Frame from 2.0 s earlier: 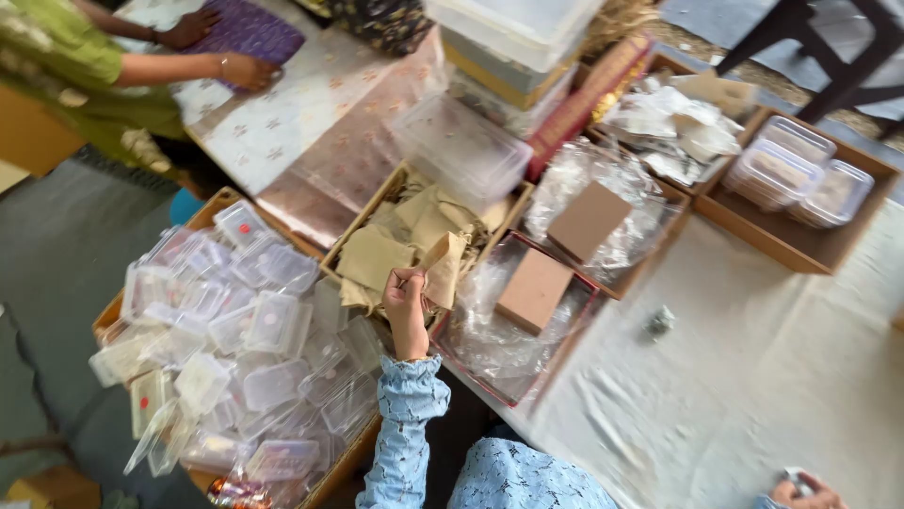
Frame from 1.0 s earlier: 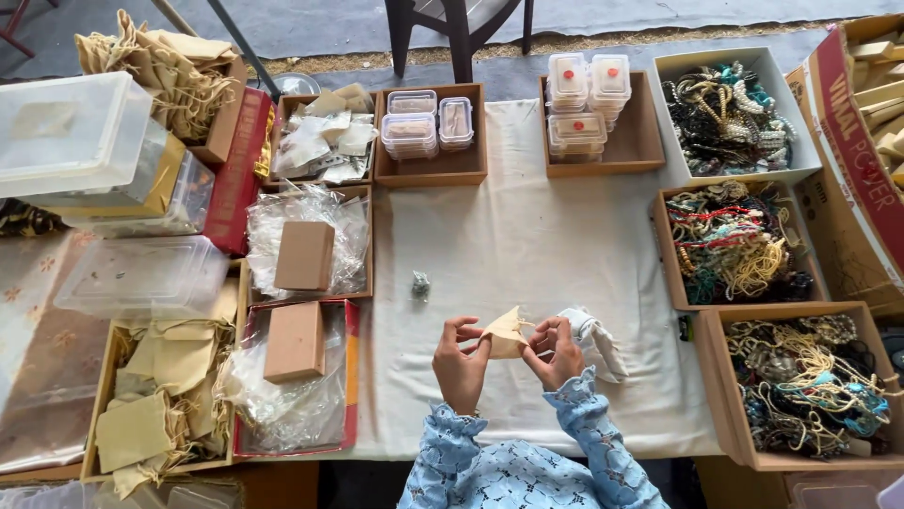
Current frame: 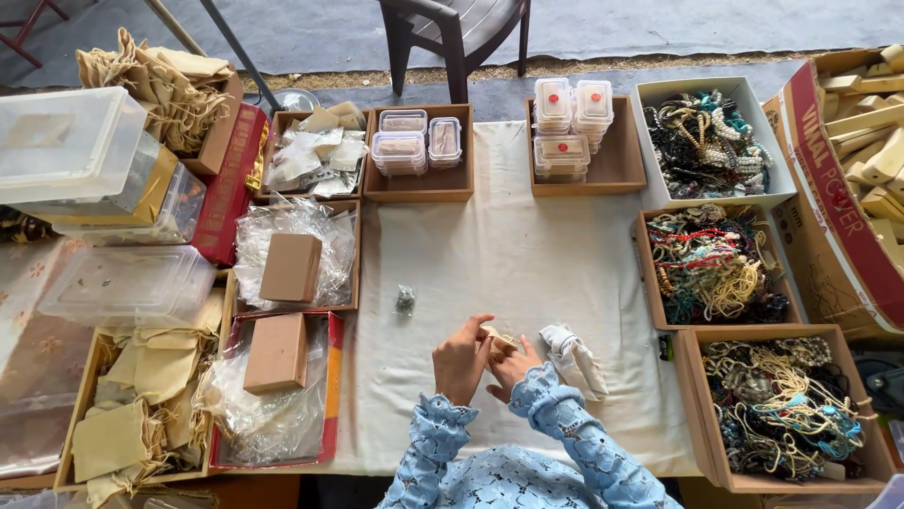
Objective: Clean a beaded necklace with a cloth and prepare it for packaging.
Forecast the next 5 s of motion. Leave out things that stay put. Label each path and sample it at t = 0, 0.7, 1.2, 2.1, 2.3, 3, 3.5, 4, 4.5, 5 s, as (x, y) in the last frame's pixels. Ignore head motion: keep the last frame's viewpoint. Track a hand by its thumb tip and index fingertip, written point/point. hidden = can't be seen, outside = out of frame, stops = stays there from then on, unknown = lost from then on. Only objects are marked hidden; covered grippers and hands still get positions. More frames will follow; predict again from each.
beige drawstring pouch: (499, 339) (499, 331) (498, 343) (383, 368) (375, 364) (394, 357) (465, 328) (478, 332) stops
small bundled beaded necklace: (405, 300) (405, 300) (405, 300) (405, 300) (414, 303) (442, 316) (484, 314) (487, 321) hidden hidden
left hand: (490, 336)/(490, 316) (485, 359)/(476, 312) (499, 374)/(508, 320) (401, 372)/(371, 344) (395, 371)/(361, 343) (413, 369)/(380, 334) (477, 351)/(451, 303) (488, 353)/(466, 307) stops
right hand: (492, 386)/(482, 348) (513, 354)/(503, 350) (510, 362)/(499, 361) (444, 316)/(428, 303) (425, 312)/(395, 293) (456, 329)/(449, 314) (494, 327)/(494, 316) (489, 334)/(497, 325) (485, 335)/(486, 329) (485, 336)/(487, 333)

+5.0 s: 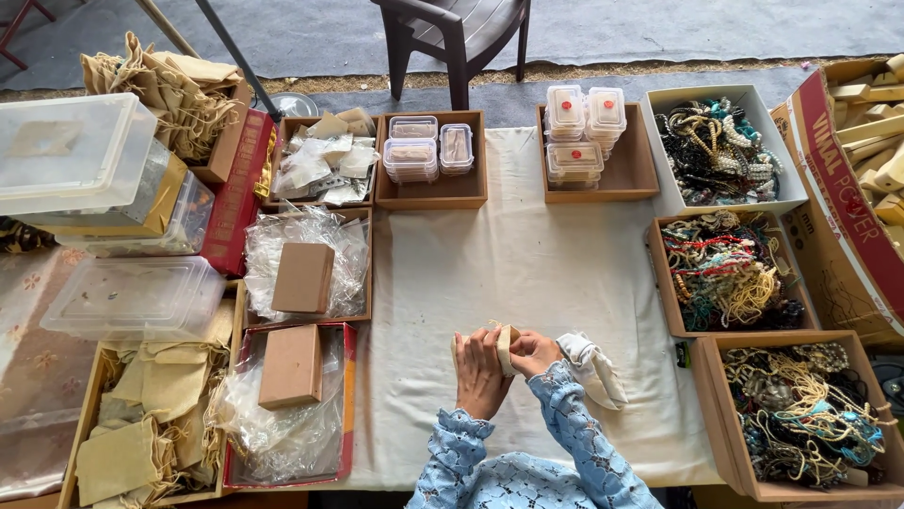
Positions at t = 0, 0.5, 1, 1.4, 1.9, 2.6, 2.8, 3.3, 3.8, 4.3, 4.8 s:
beige drawstring pouch: (503, 351) (507, 346) (505, 346) (499, 345) (506, 349) (500, 352) (500, 352) (497, 345) (504, 334) (498, 332) (495, 333)
left hand: (514, 369)/(496, 327) (523, 368)/(504, 322) (466, 347)/(468, 326) (475, 335)/(483, 330) (490, 341)/(492, 335) (474, 329)/(480, 326) (481, 331)/(485, 329) (480, 333)/(481, 330) (487, 336)/(483, 329) (487, 334)/(477, 325) (488, 337)/(482, 330)
right hand: (506, 354)/(508, 350) (502, 345)/(511, 347) (508, 348)/(504, 340) (512, 348)/(513, 326) (514, 345)/(517, 330) (516, 354)/(511, 340) (509, 357)/(509, 341) (517, 342)/(519, 327) (532, 339)/(529, 331) (509, 354)/(509, 339) (505, 353)/(507, 334)

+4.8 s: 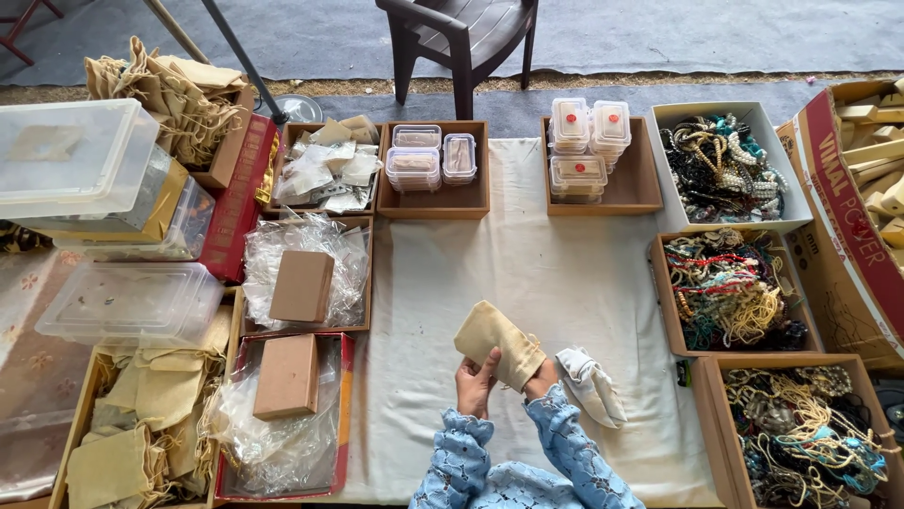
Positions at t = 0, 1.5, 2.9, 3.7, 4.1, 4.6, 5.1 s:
beige drawstring pouch: (499, 345) (505, 346) (532, 360) (516, 352) (516, 359) (513, 359) (499, 348)
left hand: (492, 350)/(486, 342) (511, 359)/(509, 350) (538, 399)/(532, 360) (518, 361)/(510, 351) (505, 359)/(506, 356) (498, 353)/(502, 351) (482, 335)/(490, 336)
right hand: (508, 365)/(511, 347) (543, 346)/(548, 317) (550, 354)/(545, 334) (534, 363)/(529, 343) (533, 358)/(526, 348) (525, 361)/(522, 345) (511, 364)/(516, 349)

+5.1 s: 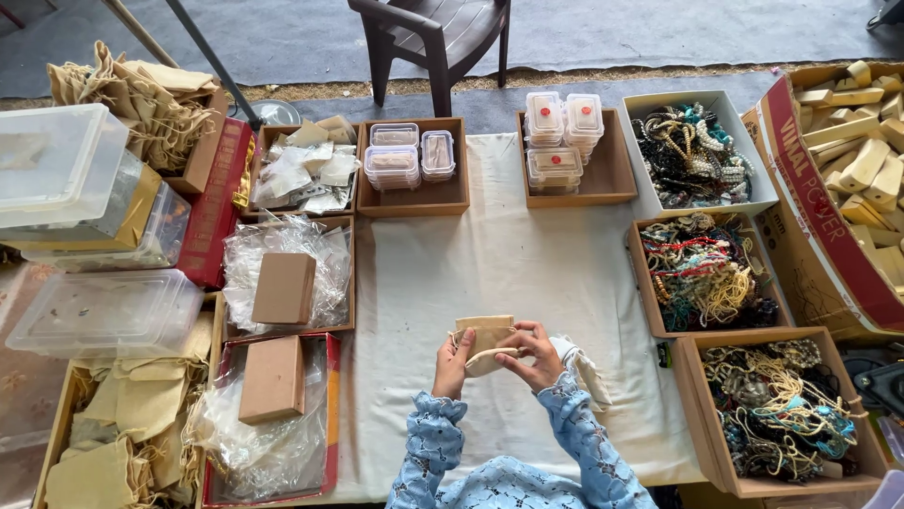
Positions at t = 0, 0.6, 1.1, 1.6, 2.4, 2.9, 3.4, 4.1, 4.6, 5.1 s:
beige drawstring pouch: (486, 342) (493, 339) (497, 354) (503, 362) (501, 355) (507, 359) (508, 364) (473, 333) (458, 302) (461, 303)
white cleaning cloth: (583, 368) (583, 368) (583, 368) (583, 368) (583, 368) (583, 368) (583, 368) (561, 342) stops
left hand: (469, 330)/(477, 330) (486, 337)/(484, 329) (491, 352)/(496, 341) (502, 381)/(503, 347) (502, 364)/(498, 346) (508, 357)/(504, 352) (505, 365)/(504, 352) (471, 342)/(469, 324) (455, 315)/(455, 293) (482, 314)/(468, 281)
right hand: (498, 358)/(503, 342) (504, 344)/(507, 340) (516, 351)/(512, 332) (522, 354)/(516, 351) (516, 346)/(513, 340) (526, 335)/(519, 339) (521, 342)/(515, 341) (549, 345)/(558, 328) (554, 356)/(562, 337) (556, 356)/(564, 338)

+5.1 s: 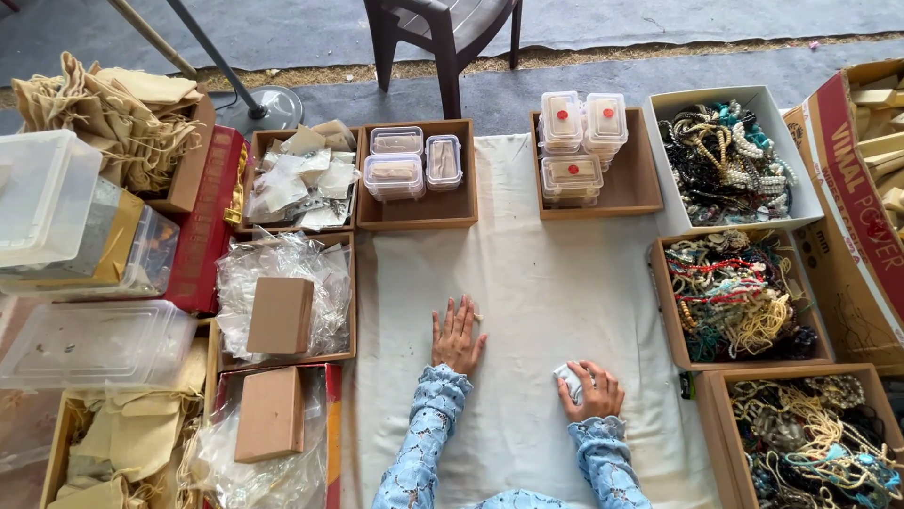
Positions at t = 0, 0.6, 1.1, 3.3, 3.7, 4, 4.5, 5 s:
beige drawstring pouch: (463, 320) (458, 326) (454, 342) (437, 340) stops
white cleaning cloth: (568, 379) (569, 382) (566, 388) hidden (530, 347) (503, 369) (502, 400) (555, 402)
small clear hinged plastic box: hidden hidden hidden hidden outside outside (437, 411) (511, 365)
left hand: (484, 335)/(470, 301) (487, 332)/(467, 296) (450, 347)/(446, 328) outside outside outside (436, 428)/(392, 404) (508, 387)/(473, 363)

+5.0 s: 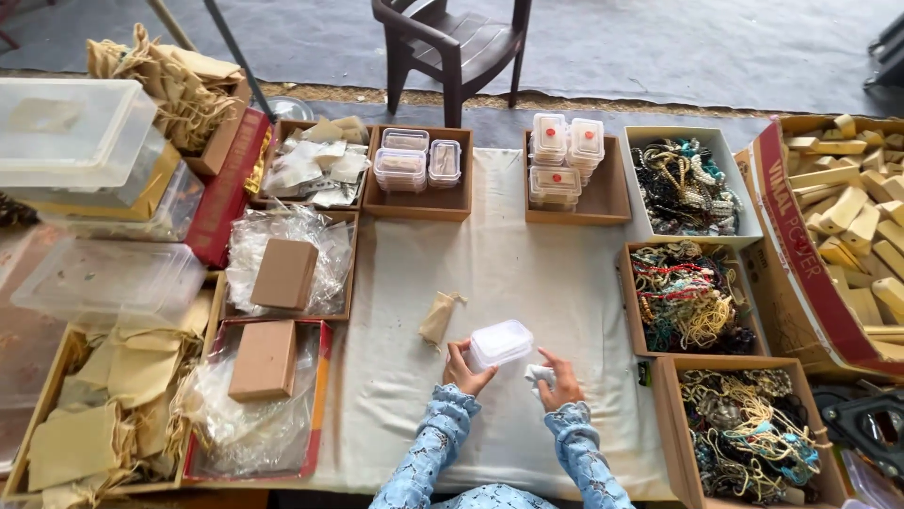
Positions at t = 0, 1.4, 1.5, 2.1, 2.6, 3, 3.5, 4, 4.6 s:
white cleaning cloth: (540, 375) (524, 377) (524, 377) (525, 341) (515, 352) (514, 351) (515, 341) (494, 352) (491, 352)
small clear hinged plastic box: (500, 345) (507, 343) (507, 340) (507, 340) (519, 345) (518, 345) (503, 337) stops
left hand: (496, 365)/(465, 340) (498, 341)/(484, 311) (505, 360)/(481, 310) (504, 373)/(493, 323) (253, 387)/(249, 382) (455, 363)/(445, 315) (497, 368)/(483, 332) stops
right hand: (543, 378)/(543, 347) (524, 392)/(517, 358) (526, 391)/(517, 358) (527, 347)/(529, 329) (520, 361)/(514, 344) (519, 360)/(514, 343) (515, 349)/(519, 335) (498, 356)/(494, 339) (494, 356)/(488, 338)

